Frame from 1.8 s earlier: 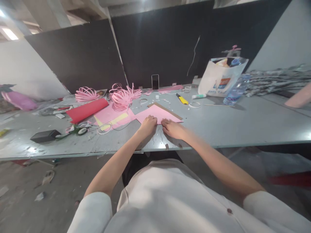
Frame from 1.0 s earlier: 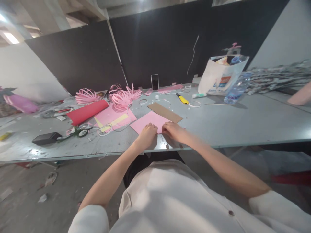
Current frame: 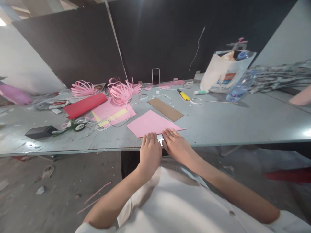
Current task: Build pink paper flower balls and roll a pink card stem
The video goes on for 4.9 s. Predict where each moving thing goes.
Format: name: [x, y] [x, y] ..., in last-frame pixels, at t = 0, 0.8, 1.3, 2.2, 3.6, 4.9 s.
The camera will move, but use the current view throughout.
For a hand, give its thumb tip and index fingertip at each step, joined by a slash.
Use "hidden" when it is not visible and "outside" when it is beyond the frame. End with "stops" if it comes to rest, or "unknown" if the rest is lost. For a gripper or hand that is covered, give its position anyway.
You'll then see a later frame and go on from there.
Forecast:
pink card sheet for stem: [152, 124] [151, 122] [151, 120] [150, 118] [149, 115] [150, 113]
left hand: [158, 142]/[156, 133] [155, 134]/[153, 125] [153, 133]/[153, 123] [152, 130]/[149, 122] [149, 124]/[148, 117] [146, 119]/[148, 113]
right hand: [163, 140]/[161, 133] [159, 132]/[158, 124] [158, 133]/[155, 126] [157, 129]/[154, 123] [151, 121]/[151, 114] [157, 115]/[156, 118]

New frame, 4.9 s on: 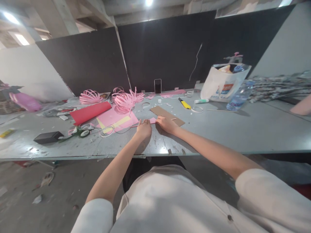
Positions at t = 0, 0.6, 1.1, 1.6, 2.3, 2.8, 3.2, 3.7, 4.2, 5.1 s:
pink card sheet for stem: [153, 121] [153, 120] [152, 120] [153, 122] [157, 135] stops
green and white glue stick: [201, 102] [201, 102] [201, 102] [201, 102] [201, 102] [201, 102] [201, 102] [201, 102] [201, 102] [194, 91]
left hand: [148, 127]/[150, 121] [148, 122]/[149, 124] [148, 123]/[150, 125] [147, 125]/[150, 126] [151, 139]/[153, 141] [158, 143]/[155, 137] [158, 141]/[153, 134] [157, 142]/[154, 135] [155, 145]/[155, 136] [156, 146]/[155, 136]
right hand: [159, 123]/[158, 125] [160, 122]/[157, 125] [159, 122]/[156, 123] [160, 123]/[158, 126] [168, 139]/[163, 142] [165, 142]/[158, 137] [161, 141]/[158, 133] [161, 141]/[160, 133] [173, 125]/[167, 122] [194, 90]/[194, 89]

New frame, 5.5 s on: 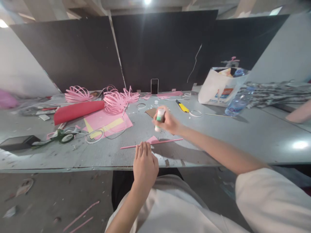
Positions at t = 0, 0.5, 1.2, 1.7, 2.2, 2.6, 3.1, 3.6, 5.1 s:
green and white glue stick: [159, 119] [154, 133] [154, 130] [153, 133] [154, 133] [152, 134] [151, 134] [153, 131] [153, 134]
right hand: [153, 121]/[157, 114] [152, 137]/[154, 134] [151, 132]/[154, 130] [149, 138]/[150, 134] [150, 128]/[147, 131] [152, 126]/[148, 130] [151, 123]/[148, 128] [154, 116]/[157, 122] [146, 130]/[151, 132]

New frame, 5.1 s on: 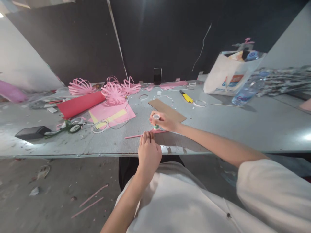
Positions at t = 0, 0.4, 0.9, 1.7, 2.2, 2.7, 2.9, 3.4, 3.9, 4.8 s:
right hand: [149, 120]/[154, 122] [149, 120]/[154, 122] [148, 119]/[153, 122] [148, 119]/[152, 122] [148, 119]/[157, 122] [142, 121]/[154, 122] stops

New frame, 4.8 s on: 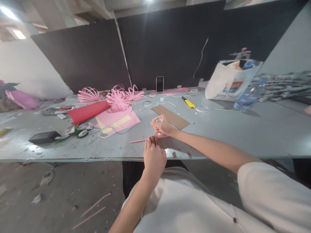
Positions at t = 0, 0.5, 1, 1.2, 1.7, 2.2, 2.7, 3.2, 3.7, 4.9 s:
green and white glue stick: [158, 124] [157, 125] [157, 124] [158, 126] [158, 124] [158, 125] [163, 121] [180, 104] [197, 99] [183, 116]
right hand: [147, 124]/[158, 126] [148, 125]/[159, 127] [147, 124]/[159, 126] [148, 125]/[159, 128] [148, 125]/[159, 127] [149, 123]/[158, 126] [153, 115]/[164, 122] [175, 98]/[178, 102] [197, 97]/[201, 97] [178, 120]/[178, 119]

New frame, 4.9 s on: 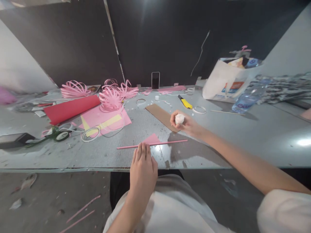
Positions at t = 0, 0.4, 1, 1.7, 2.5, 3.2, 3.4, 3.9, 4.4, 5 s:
green and white glue stick: [179, 120] [180, 122] [181, 119] [180, 121] [178, 120] [175, 123] [175, 125] [178, 127] [178, 126] [164, 134]
right hand: [174, 124]/[174, 123] [178, 127]/[177, 124] [182, 124]/[178, 115] [179, 124]/[180, 115] [178, 125]/[177, 115] [171, 129]/[168, 125] [170, 131]/[169, 128] [173, 130]/[173, 130] [174, 129]/[173, 129] [166, 136]/[161, 130]

